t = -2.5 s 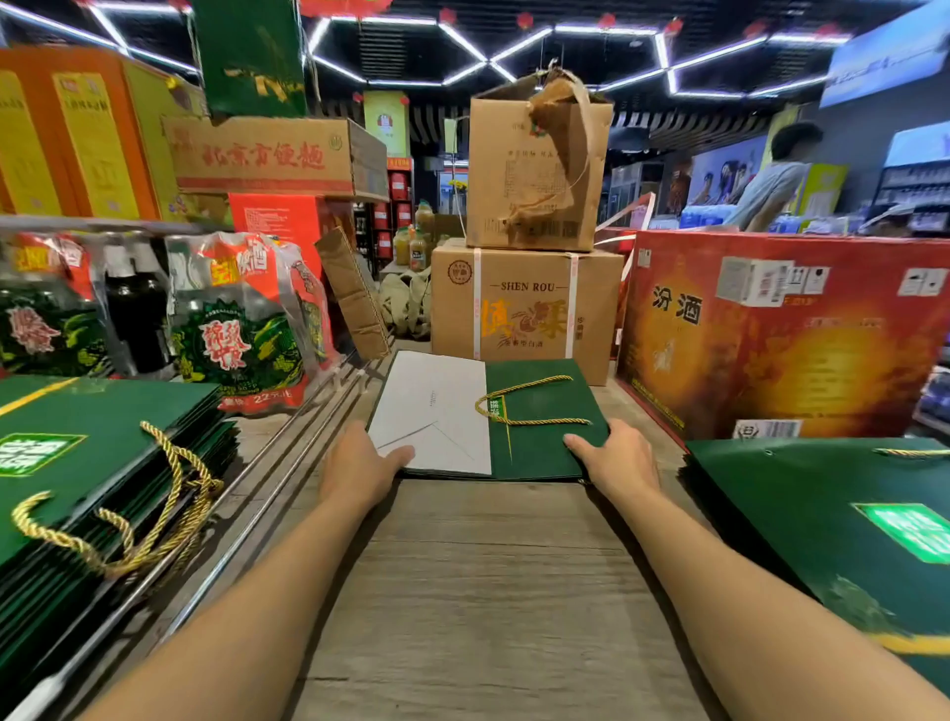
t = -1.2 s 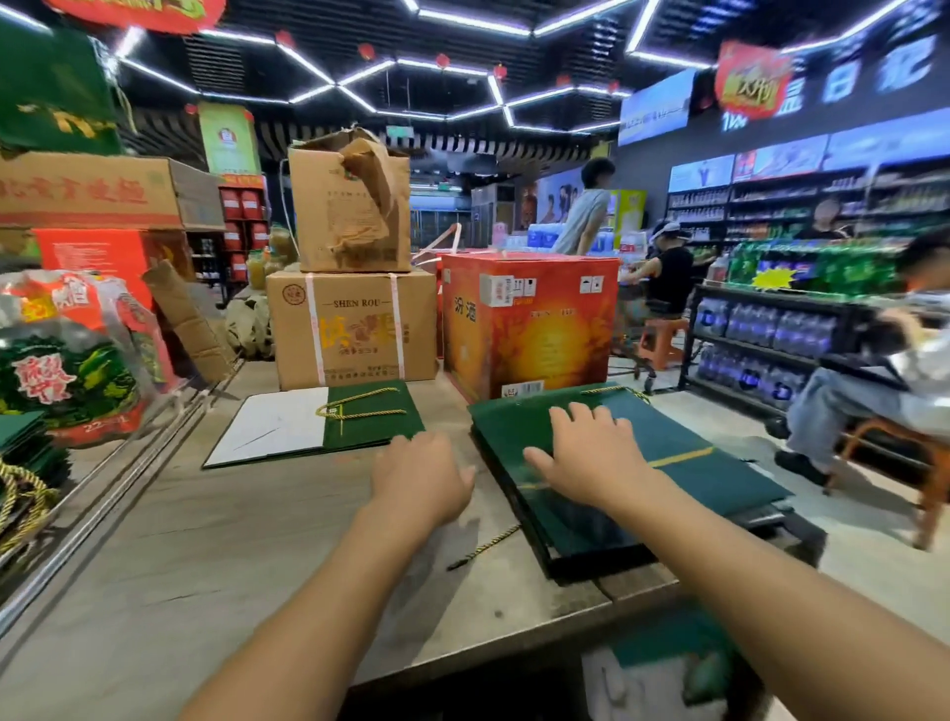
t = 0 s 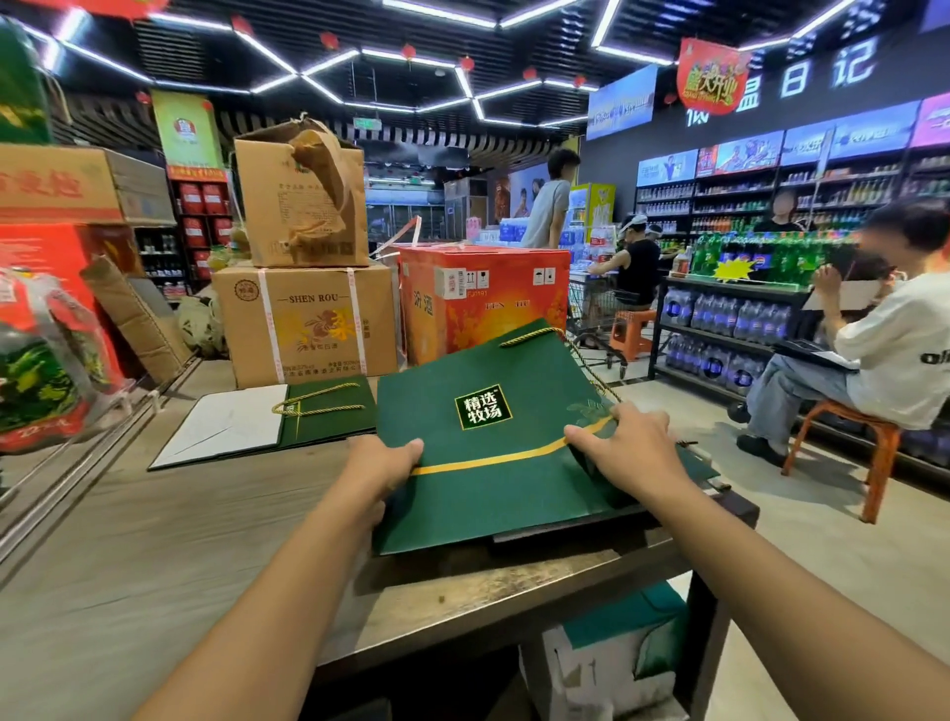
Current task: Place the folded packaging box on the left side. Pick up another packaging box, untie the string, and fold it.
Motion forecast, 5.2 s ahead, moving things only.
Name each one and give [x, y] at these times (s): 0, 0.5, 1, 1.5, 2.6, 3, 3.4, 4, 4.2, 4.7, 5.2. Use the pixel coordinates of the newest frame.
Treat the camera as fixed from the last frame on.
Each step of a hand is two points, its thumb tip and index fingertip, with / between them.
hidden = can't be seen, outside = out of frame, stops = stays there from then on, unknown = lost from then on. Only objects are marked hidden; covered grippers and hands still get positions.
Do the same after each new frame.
green paper gift bag with gold rope handles: [497, 442] [424, 474] [346, 491] [271, 482] [236, 508] [226, 515] [226, 515] [226, 515] [226, 515] [226, 515] [249, 521]
left hand: [420, 441]/[388, 451] [334, 432]/[295, 438] [267, 434]/[232, 435] [318, 528]/[345, 468] [294, 568]/[316, 517] [339, 435]/[349, 459] [327, 462]/[337, 462] [317, 443]/[330, 443] [305, 441]/[320, 447] [289, 439]/[298, 436] [293, 464]/[301, 468]
right hand: [564, 428]/[601, 428] [505, 418]/[515, 438] [405, 447]/[428, 452] [350, 463]/[350, 472] [416, 417]/[406, 416] [338, 497]/[328, 500] [382, 452]/[375, 463] [304, 478]/[291, 498] [323, 443]/[317, 459] [291, 427]/[292, 438] [386, 442]/[385, 450]

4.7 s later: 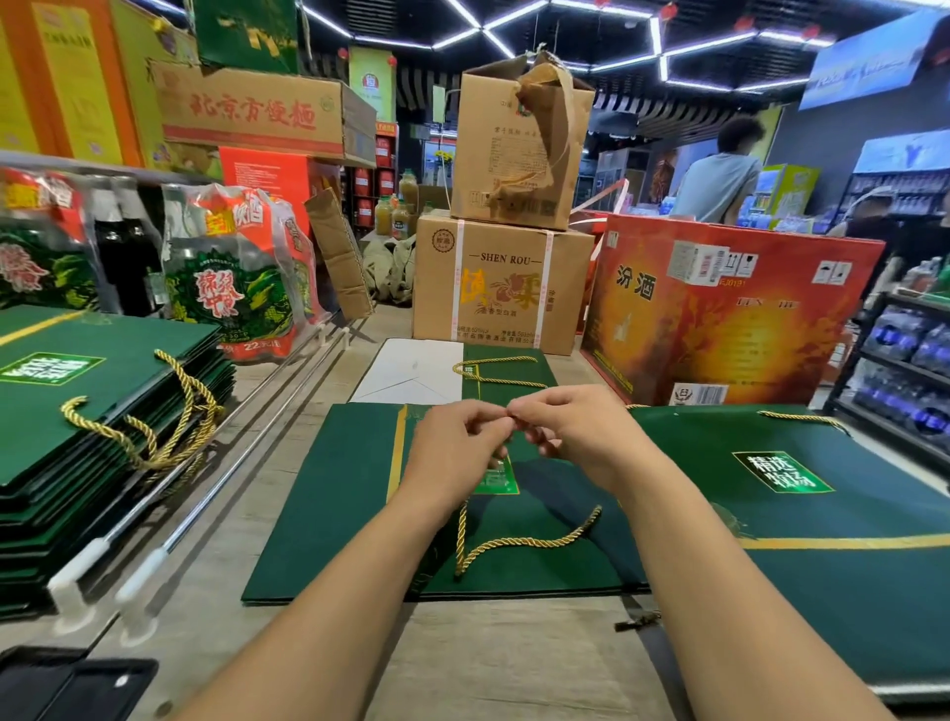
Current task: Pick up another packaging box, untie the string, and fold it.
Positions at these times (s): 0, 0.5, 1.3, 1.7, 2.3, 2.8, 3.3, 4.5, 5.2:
green paper gift bag with gold rope handles: [438, 491] [443, 497] [454, 480] [448, 481] [445, 478] [453, 482] [450, 488] [458, 476] [455, 451]
left hand: [507, 422]/[515, 420] [498, 448]/[508, 455] [547, 400]/[552, 399] [556, 384]/[550, 390] [566, 386]/[563, 390] [566, 393]/[563, 393] [547, 389]/[549, 402] [356, 431]/[306, 422] [333, 368]/[319, 396]
right hand: [511, 408]/[509, 421] [590, 443]/[588, 453] [577, 404]/[572, 404] [577, 391]/[568, 390] [584, 402]/[565, 381] [574, 398]/[568, 391] [571, 411]/[582, 449] [587, 402]/[587, 429] [587, 387]/[580, 421]

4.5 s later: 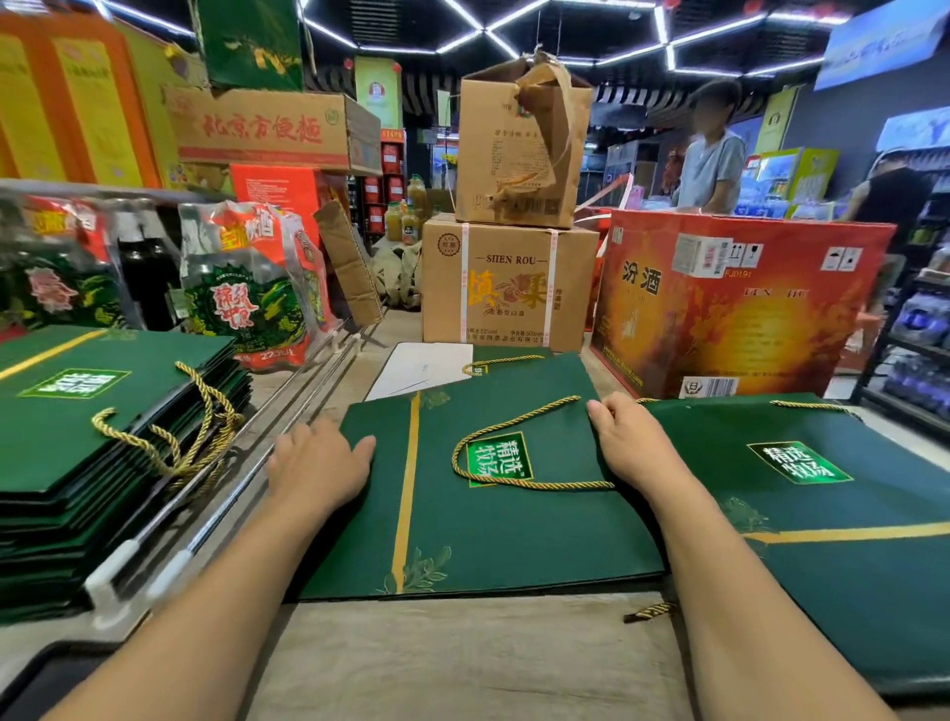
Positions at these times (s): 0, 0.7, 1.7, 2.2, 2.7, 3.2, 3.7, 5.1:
green paper gift bag with gold rope handles: [468, 476] [464, 451] [503, 369] [500, 493] [493, 497] stops
left hand: [367, 434]/[320, 427] [343, 374]/[331, 401] [300, 350]/[327, 358] [351, 462]/[347, 493] [651, 468]/[640, 454] [643, 486]/[645, 488] [627, 450]/[624, 428] [521, 387]/[533, 398]
right hand: [593, 398]/[594, 425] [592, 384]/[586, 418] [667, 386]/[638, 375] [637, 437]/[625, 444] [622, 427]/[608, 435] [682, 396]/[668, 390] [650, 345]/[628, 337] [514, 418]/[506, 432]

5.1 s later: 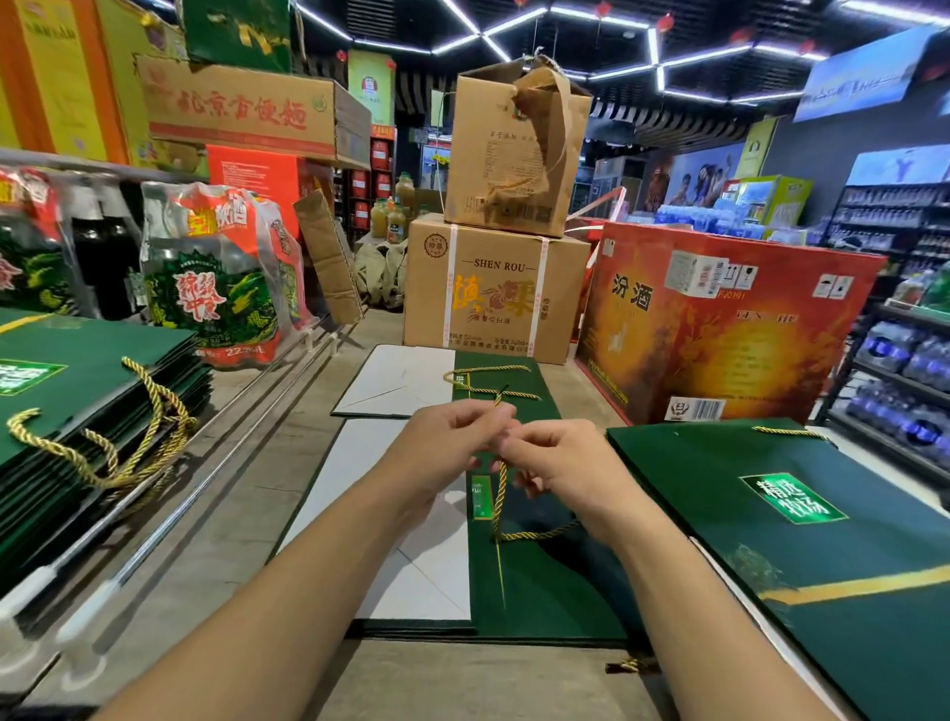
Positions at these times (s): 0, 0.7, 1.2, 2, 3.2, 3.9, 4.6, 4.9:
green paper gift bag with gold rope handles: [468, 520] [468, 520] [456, 531] [398, 549] [400, 547] [397, 536] [402, 543] [397, 544]
left hand: [507, 404]/[519, 415] [505, 429]/[514, 432] [472, 463]/[478, 476] [497, 451]/[504, 453] [522, 417]/[530, 423] [534, 410]/[535, 406] [525, 417]/[530, 405] [513, 412]/[521, 416]
right hand: [498, 436]/[489, 451] [527, 418]/[521, 426] [603, 459]/[597, 467] [545, 456]/[541, 471] [535, 439]/[539, 448] [553, 433]/[533, 421] [529, 434]/[532, 424] [532, 434]/[524, 432]

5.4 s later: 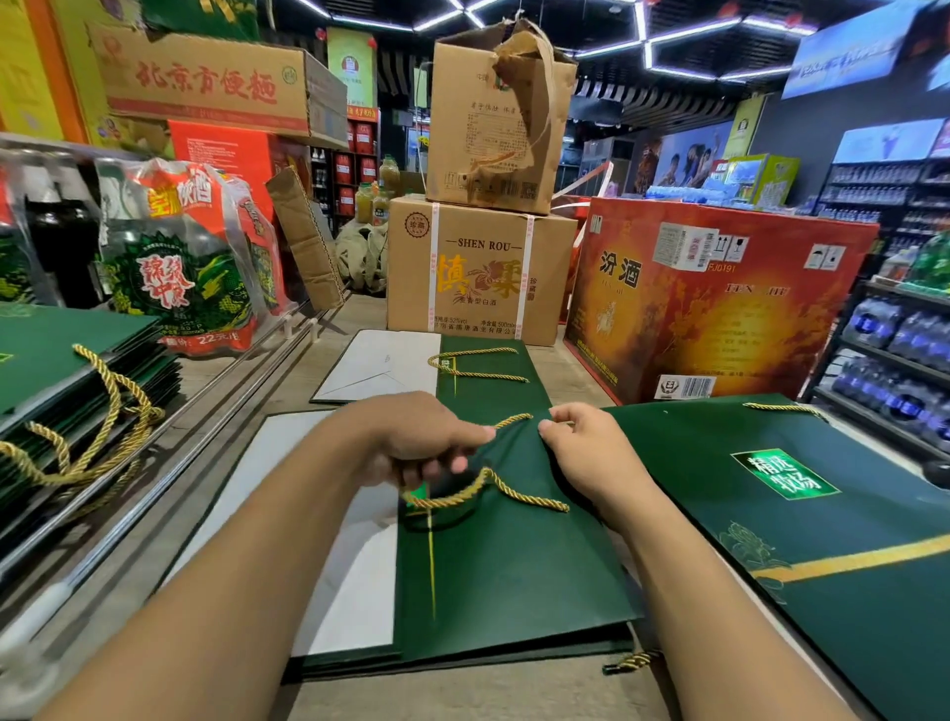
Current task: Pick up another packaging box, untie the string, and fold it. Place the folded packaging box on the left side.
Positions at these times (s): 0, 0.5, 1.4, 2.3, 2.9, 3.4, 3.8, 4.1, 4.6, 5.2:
green paper gift bag with gold rope handles: [408, 523] [422, 513] [410, 518] [434, 522] [445, 343] [442, 326] [437, 366] [439, 363] [448, 372] [448, 372]
left hand: [493, 434]/[458, 460] [427, 426]/[418, 440] [389, 511]/[350, 480] [302, 567]/[237, 537] [351, 390]/[290, 357] [369, 355]/[324, 334] [370, 376]/[327, 368] [366, 370]/[343, 369] [500, 398]/[475, 384] [753, 520]/[662, 504]
right hand: [544, 424]/[541, 431] [553, 424]/[551, 443] [453, 509]/[485, 463] [575, 544]/[603, 529] [553, 391]/[571, 369] [516, 354]/[540, 353] [512, 374]/[545, 380] [502, 367]/[534, 367] [598, 398]/[631, 378] [917, 521]/outside

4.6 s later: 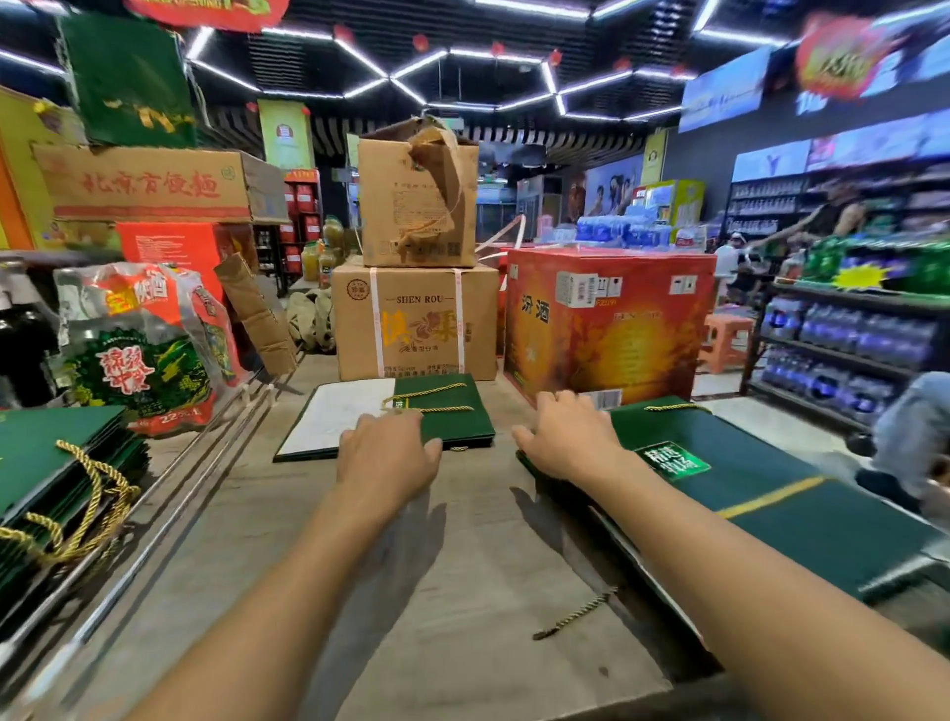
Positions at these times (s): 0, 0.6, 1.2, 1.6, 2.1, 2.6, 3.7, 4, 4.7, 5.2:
green paper gift bag with gold rope handles: [735, 494] [671, 496] [663, 474] [645, 452] [601, 465] [584, 407] [377, 467] [349, 482] [325, 546] [299, 552]
left hand: [434, 434]/[415, 424] [641, 500]/[580, 501] [613, 487]/[588, 473] [576, 446]/[562, 436] [520, 427]/[489, 405] [491, 378]/[487, 339] [467, 543]/[426, 441] [401, 587]/[433, 489] [307, 659]/[372, 594] [443, 534]/[420, 467]
right hand: [515, 422]/[543, 401] [757, 480]/[806, 484] [777, 456]/[845, 460] [771, 436]/[820, 447] [723, 446]/[756, 480] [707, 396]/[725, 397] [481, 455]/[490, 454] [437, 497]/[446, 486] [502, 480]/[484, 489] [436, 479]/[402, 503]

